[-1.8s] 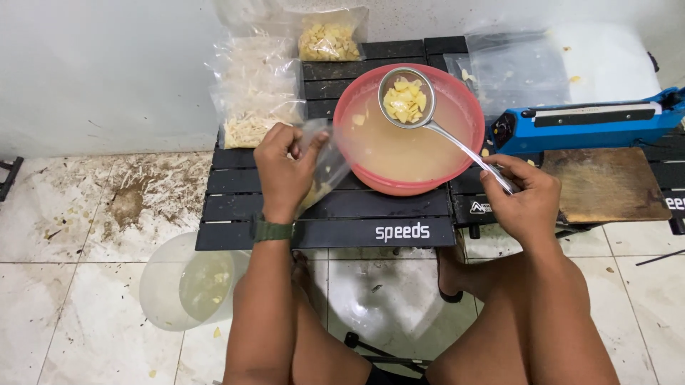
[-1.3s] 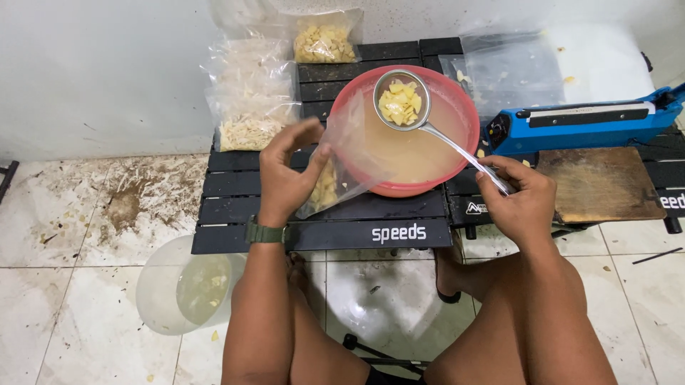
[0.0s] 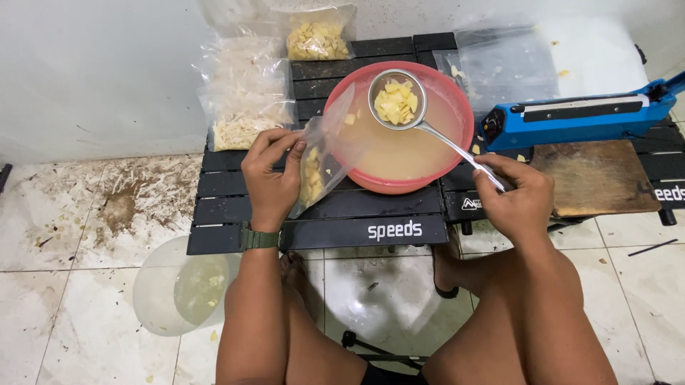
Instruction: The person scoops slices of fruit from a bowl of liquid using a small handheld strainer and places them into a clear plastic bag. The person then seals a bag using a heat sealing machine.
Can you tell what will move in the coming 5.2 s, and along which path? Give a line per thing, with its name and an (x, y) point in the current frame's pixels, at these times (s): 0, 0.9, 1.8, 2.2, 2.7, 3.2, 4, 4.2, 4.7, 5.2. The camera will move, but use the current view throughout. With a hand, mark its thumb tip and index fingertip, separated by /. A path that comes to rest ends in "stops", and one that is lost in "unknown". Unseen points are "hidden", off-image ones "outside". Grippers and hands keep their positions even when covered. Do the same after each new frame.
small metal strainer: (422, 125) (427, 127) (432, 125) (446, 129) (447, 137) (428, 167) (404, 183) (376, 191) (339, 172) (334, 144)
clear plastic bag partly filled with fruit slices: (324, 155) (324, 157) (325, 158) (323, 162) (326, 153) (322, 172) (329, 204) (331, 215) (292, 203) (285, 174)
left hand: (296, 136)/(304, 133) (301, 142)/(301, 137) (302, 143)/(301, 135) (300, 144)/(302, 135) (331, 156)/(334, 154) (312, 182)/(324, 185) (326, 205)/(340, 208) (319, 206)/(334, 211) (273, 172)/(276, 174) (272, 151)/(269, 150)
right hand: (482, 170)/(478, 156) (487, 171)/(484, 159) (492, 173)/(490, 158) (524, 172)/(522, 164) (529, 183)/(529, 172) (548, 165)/(541, 159) (506, 153)/(492, 149) (455, 171)/(445, 160) (436, 156)/(414, 159) (437, 130)/(412, 137)

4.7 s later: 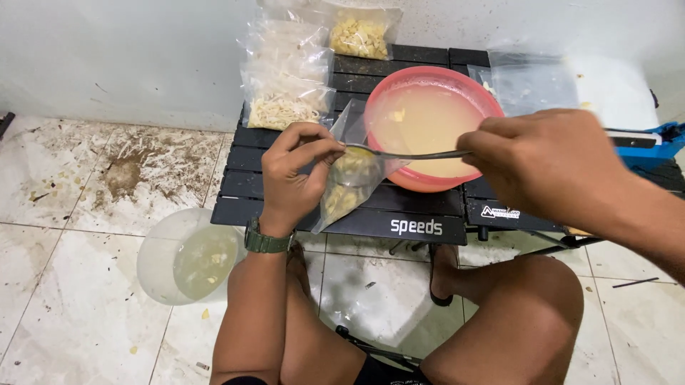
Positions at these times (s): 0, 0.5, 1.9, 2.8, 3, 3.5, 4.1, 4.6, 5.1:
small metal strainer: (394, 156) (384, 132) (396, 126) (402, 122) (395, 105) (391, 95) (489, 117) (459, 127) (439, 149)
clear plastic bag partly filled with fruit slices: (351, 176) (348, 149) (355, 143) (361, 142) (358, 121) (342, 123) (348, 125) stops
left hand: (338, 145)/(342, 147) (338, 126)/(339, 123) (336, 125)/(341, 114) (351, 153)/(352, 154) (354, 138)/(356, 141) (365, 139)/(366, 139) (370, 146)/(372, 148) (371, 148)/(373, 150) (376, 144)/(375, 147)
right hand: (492, 152)/(470, 152) (486, 131)/(462, 135) (494, 140)/(469, 141) (505, 141)/(476, 136) (499, 122)/(471, 123) (491, 100)/(469, 108) (559, 148)/(547, 141) (502, 148)/(496, 144) (498, 166)/(497, 156)

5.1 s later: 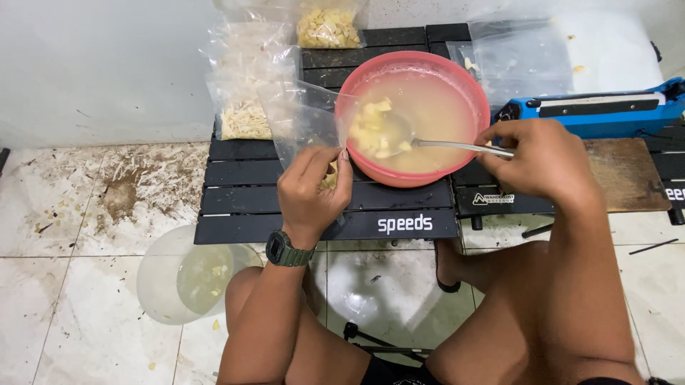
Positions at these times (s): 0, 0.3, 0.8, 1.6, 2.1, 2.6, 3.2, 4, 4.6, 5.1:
small metal strainer: (417, 143) (418, 132) (421, 128) (428, 136) (434, 137) (449, 138) (426, 139) (456, 118) (429, 134) (431, 142)
right hand: (482, 155)/(480, 144) (479, 152)/(476, 141) (485, 150)/(481, 137) (502, 152)/(494, 142) (504, 154)/(493, 146) (522, 160)/(513, 150) (494, 153)/(483, 141) (525, 148)/(518, 132) (514, 154)/(494, 142) (509, 157)/(492, 145)

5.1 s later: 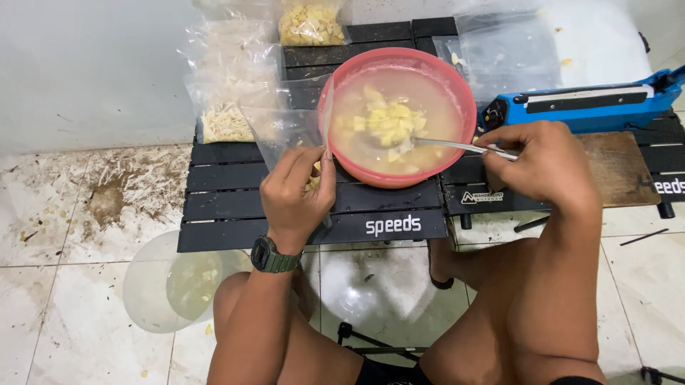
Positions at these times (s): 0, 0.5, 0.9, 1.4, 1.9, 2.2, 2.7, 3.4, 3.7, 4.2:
small metal strainer: (417, 141) (415, 134) (415, 129) (420, 131) (423, 126) (428, 124) (423, 122) (425, 124) stops
clear plastic bag partly filled with fruit slices: (294, 135) (295, 135) (295, 135) (293, 135) (297, 133) (299, 133) (310, 139) stops
left hand: (323, 153)/(325, 153) (322, 153)/(324, 153) (326, 153)/(326, 153) (323, 153)/(325, 152) (326, 155)/(328, 157) (333, 156)/(333, 158) (348, 162)/(348, 163) (353, 160)/(350, 156) (351, 159)/(349, 157) (348, 156)/(347, 155)
right hand: (497, 155)/(479, 143) (502, 150)/(486, 137) (496, 148)/(482, 134) (502, 146)/(491, 136) (503, 145)/(495, 134) (509, 146)/(498, 133) (504, 147)/(495, 133) (487, 173)/(484, 158) (486, 179)/(482, 165) (492, 179)/(487, 164)

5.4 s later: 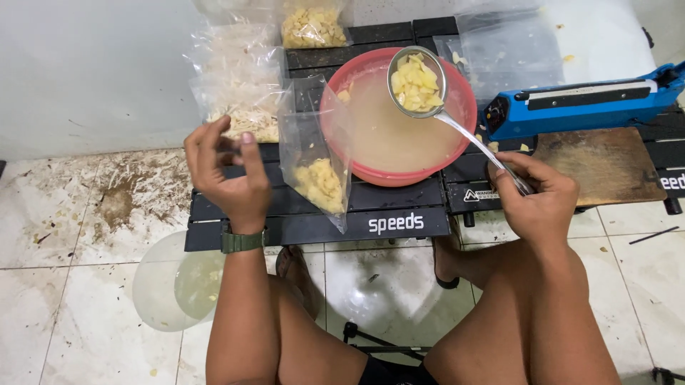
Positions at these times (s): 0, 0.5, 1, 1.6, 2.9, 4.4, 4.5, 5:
small metal strainer: (441, 114) (436, 121) (440, 114) (431, 120) (426, 125) (431, 122) stops
left hand: (245, 134)/(232, 119) (280, 130)/(285, 120) (283, 130)/(287, 123) (290, 126)/(293, 124) (293, 118)/(298, 116) stops
right hand: (499, 167)/(499, 154) (499, 170)/(494, 157) (499, 167)/(498, 155) (496, 173)/(490, 156) (490, 177)/(483, 162) (494, 176)/(486, 160) (497, 175)/(492, 158) (497, 175)/(492, 158)

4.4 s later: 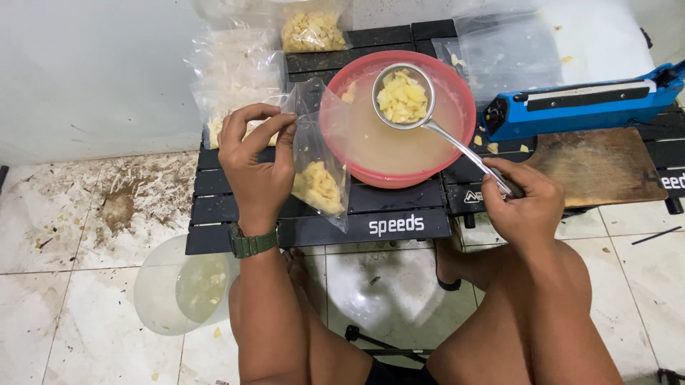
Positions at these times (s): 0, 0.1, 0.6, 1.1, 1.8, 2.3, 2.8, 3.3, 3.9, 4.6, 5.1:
small metal strainer: (429, 123) (432, 119) (432, 120) (431, 121) (436, 121) (435, 120) (434, 122) (431, 125) (362, 83) (340, 139) (347, 140)
clear plastic bag partly filled with fruit slices: (319, 155) (319, 155) (318, 155) (318, 155) (318, 157) (318, 157) (317, 157) (315, 159) (305, 173) (295, 182) (299, 201)
left hand: (290, 120)/(295, 119) (289, 119)/(294, 118) (291, 120)/(294, 119) (290, 120)/(294, 119) (291, 123)/(299, 122) (292, 122)/(296, 115) (292, 121)/(299, 119) (288, 122)/(299, 122) (286, 126)/(293, 124) (284, 126)/(291, 129) (319, 138)/(323, 137)
right hand: (493, 176)/(485, 160) (496, 175)/(491, 158) (496, 175)/(491, 159) (497, 175)/(489, 158) (499, 173)/(498, 160) (497, 173)/(494, 158) (496, 173)/(495, 160) (492, 174)/(493, 162) (465, 84)/(455, 73) (413, 118)/(391, 117) (443, 115)/(413, 116)

